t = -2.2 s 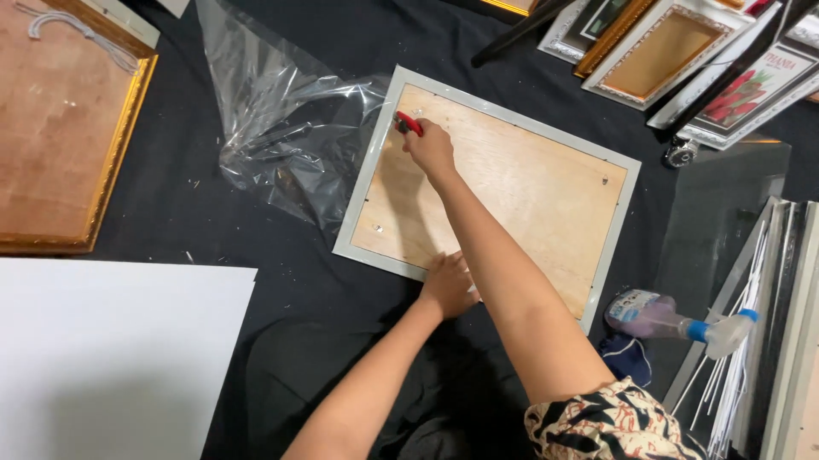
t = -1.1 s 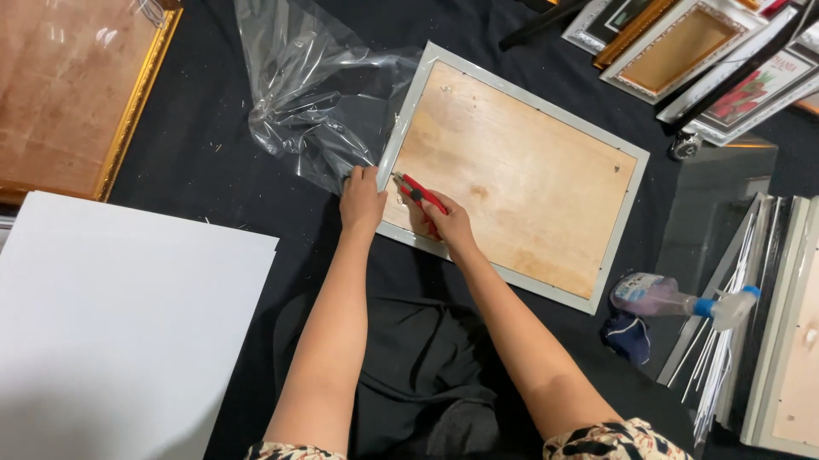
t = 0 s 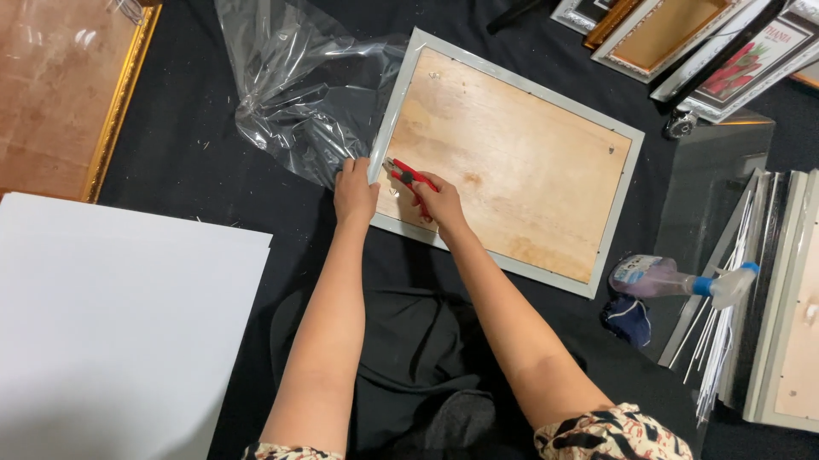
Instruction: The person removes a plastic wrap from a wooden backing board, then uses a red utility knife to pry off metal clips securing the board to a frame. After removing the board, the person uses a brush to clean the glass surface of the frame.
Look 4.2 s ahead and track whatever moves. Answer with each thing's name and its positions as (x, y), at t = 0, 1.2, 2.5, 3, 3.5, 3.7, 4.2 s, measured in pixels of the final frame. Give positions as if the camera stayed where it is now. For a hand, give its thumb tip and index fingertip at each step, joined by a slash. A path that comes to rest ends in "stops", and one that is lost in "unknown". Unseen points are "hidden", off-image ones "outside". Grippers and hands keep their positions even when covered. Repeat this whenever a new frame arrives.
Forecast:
red utility knife: (412, 175) (386, 162) (607, 272) (606, 286) (627, 280) (612, 274) (601, 274)
wooden backing board: (503, 164) (503, 164) (509, 168) (501, 166) (521, 170) stops
gray picture frame with glass: (502, 164) (502, 164) (508, 168) (499, 165) (517, 171) stops
left hand: (375, 185)/(367, 166) (376, 178)/(372, 169) (394, 190)/(387, 189) (391, 189)/(386, 190) (508, 248)/(517, 232) (548, 272)/(563, 245) (541, 274)/(573, 236)
right hand: (412, 184)/(413, 176) (378, 174)/(387, 175) (594, 279)/(607, 280) (613, 272)/(610, 276) (625, 275)/(619, 286) (611, 277)/(612, 275) (605, 279)/(603, 274)

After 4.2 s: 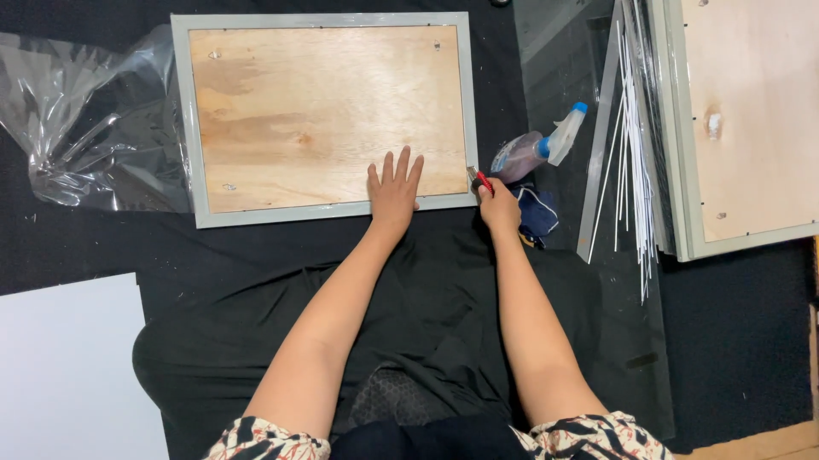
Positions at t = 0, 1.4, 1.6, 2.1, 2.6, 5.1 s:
red utility knife: (481, 183) (480, 188) hidden hidden hidden (489, 211)
wooden backing board: (329, 118) (331, 117) (335, 114) (340, 114) (341, 114) outside
left hand: (412, 208)/(420, 158) (443, 181)/(445, 179) (444, 181)/(445, 181) (297, 201)/(280, 183) (250, 219)/(241, 218) (323, 224)/(312, 207)
right hand: (484, 187)/(486, 181) (490, 189)/(495, 197) (487, 165)/(491, 173) (472, 164)/(463, 166) (477, 161)/(468, 160) unknown

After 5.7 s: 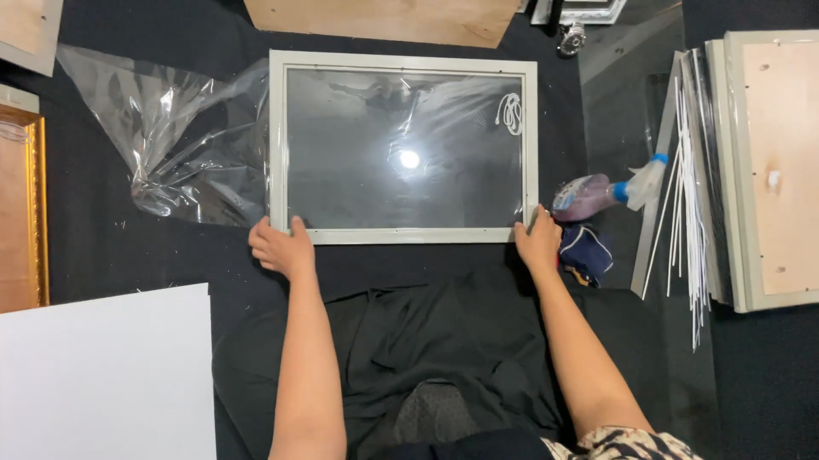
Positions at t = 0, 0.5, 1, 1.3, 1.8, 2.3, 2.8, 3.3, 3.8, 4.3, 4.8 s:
navy blue cloth: (585, 250) (585, 250) (566, 242) (587, 250) (596, 218) (641, 233) stops
red-handled brush: hidden hidden hidden (600, 286) (600, 286) (602, 267) (596, 270) (536, 250) (536, 249) (420, 256) (402, 261)
left hand: (298, 219)/(272, 221) (292, 227)/(266, 227) (301, 235)/(259, 234) (301, 236)/(263, 234) (306, 238)/(272, 232) (367, 236)/(359, 208) (365, 230)/(355, 206) (289, 234)/(264, 222) (293, 228)/(270, 221) (288, 226)/(269, 223) (282, 225)/(270, 225)
right hand: (517, 224)/(540, 205) (519, 222)/(536, 205) (588, 229)/(586, 225) (509, 245)/(504, 239) (584, 238)/(581, 225) (560, 266)/(594, 253) (562, 257)/(565, 234) (537, 225)/(543, 208) (537, 207)/(547, 193) (432, 219)/(436, 214) (428, 212)/(431, 207)

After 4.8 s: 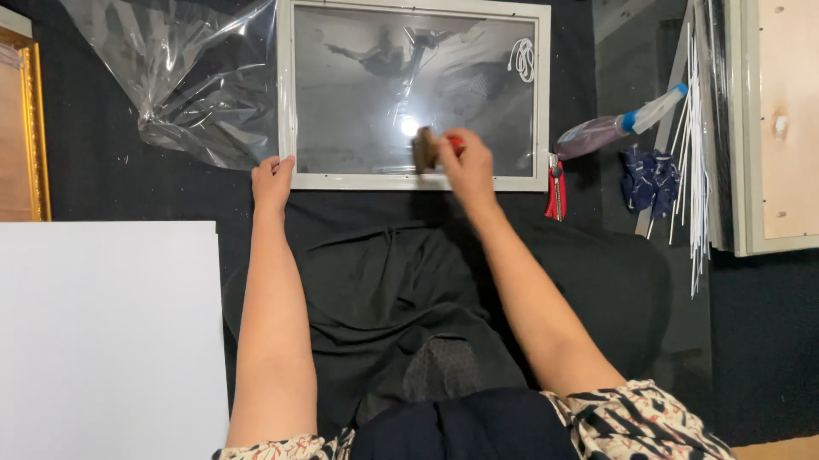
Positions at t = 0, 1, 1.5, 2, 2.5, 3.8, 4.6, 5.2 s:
red-handled brush: (435, 148) (475, 129) (538, 155) (527, 143) (521, 125) (508, 46) (484, 7) outside
left hand: (292, 158)/(278, 161) (293, 154)/(279, 162) (296, 157)/(280, 161) (298, 156)/(283, 161) (300, 155)/(282, 161) (293, 147)/(276, 156) (292, 142)/(277, 154) (292, 140)/(277, 154)
right hand: (444, 142)/(446, 138) (490, 125)/(491, 120) (541, 140)/(544, 142) (528, 136)/(529, 137) (502, 127)/(503, 128) (485, 102)/(489, 93) (487, 61)/(489, 50) (519, 28)/(524, 19)

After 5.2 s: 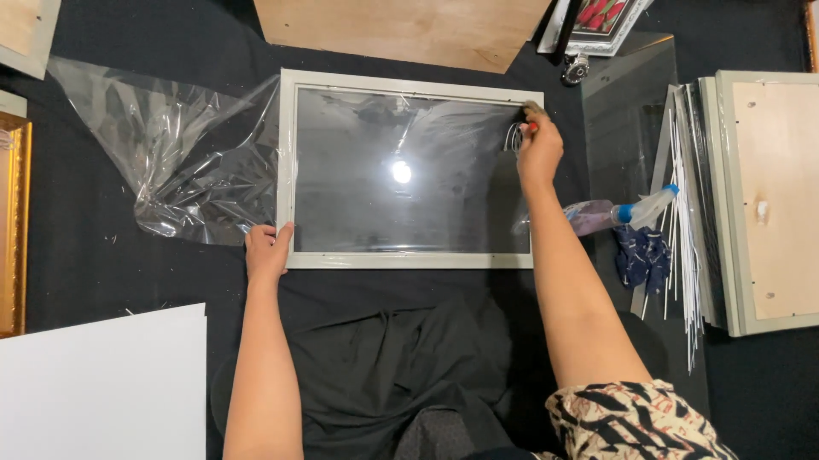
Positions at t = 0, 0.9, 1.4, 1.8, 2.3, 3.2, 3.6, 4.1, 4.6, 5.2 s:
red-handled brush: (531, 118) (493, 138) (467, 173) (518, 182) (490, 216) (475, 126) (478, 114) (338, 113) (323, 118) (377, 112)
left hand: (290, 224)/(274, 234) (291, 223)/(273, 233) (291, 225)/(273, 234) (292, 224)/(274, 233) (292, 225)/(272, 234) (249, 217)/(221, 219) (250, 212)/(223, 212) (253, 213)/(229, 212) (254, 209)/(232, 207) (259, 208)/(237, 206)
right hand: (517, 120)/(521, 114) (478, 152)/(480, 144) (460, 201)/(459, 191) (495, 198)/(499, 188) (467, 233)/(470, 224) (457, 138)/(458, 130) (462, 122)/(467, 118) (330, 138)/(331, 129) (331, 126)/(331, 118) (365, 125)/(366, 117)

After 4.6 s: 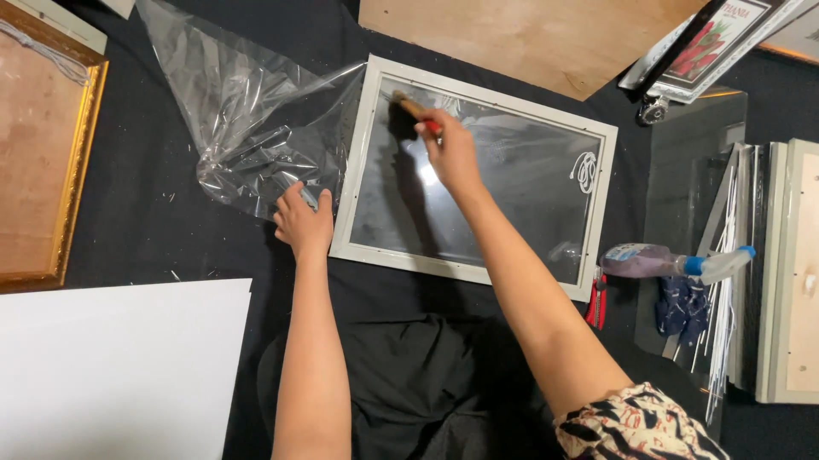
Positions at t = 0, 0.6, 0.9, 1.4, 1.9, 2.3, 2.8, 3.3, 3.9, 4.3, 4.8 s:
red-handled brush: (416, 114) (471, 119) (432, 93) (401, 96) (400, 96) (394, 134) (386, 184) (398, 192) (389, 234) (386, 233) (426, 213)
left hand: (325, 192)/(301, 185) (330, 191)/(306, 185) (331, 191)/(307, 185) (331, 192)/(311, 185) (330, 192)/(310, 186) (329, 193)/(306, 188) (326, 193)/(304, 188) (325, 196)/(303, 190) (322, 201)/(306, 197) (318, 219)/(305, 215) (320, 238)/(306, 235)
right hand: (421, 123)/(424, 115) (455, 129)/(458, 122) (423, 112)/(424, 105) (410, 106)/(409, 101) (409, 112)/(408, 104) (402, 148)/(400, 141) (398, 202)/(395, 190) (413, 213)/(405, 196) (412, 246)/(407, 235) (399, 248)/(393, 235) (439, 233)/(438, 222)

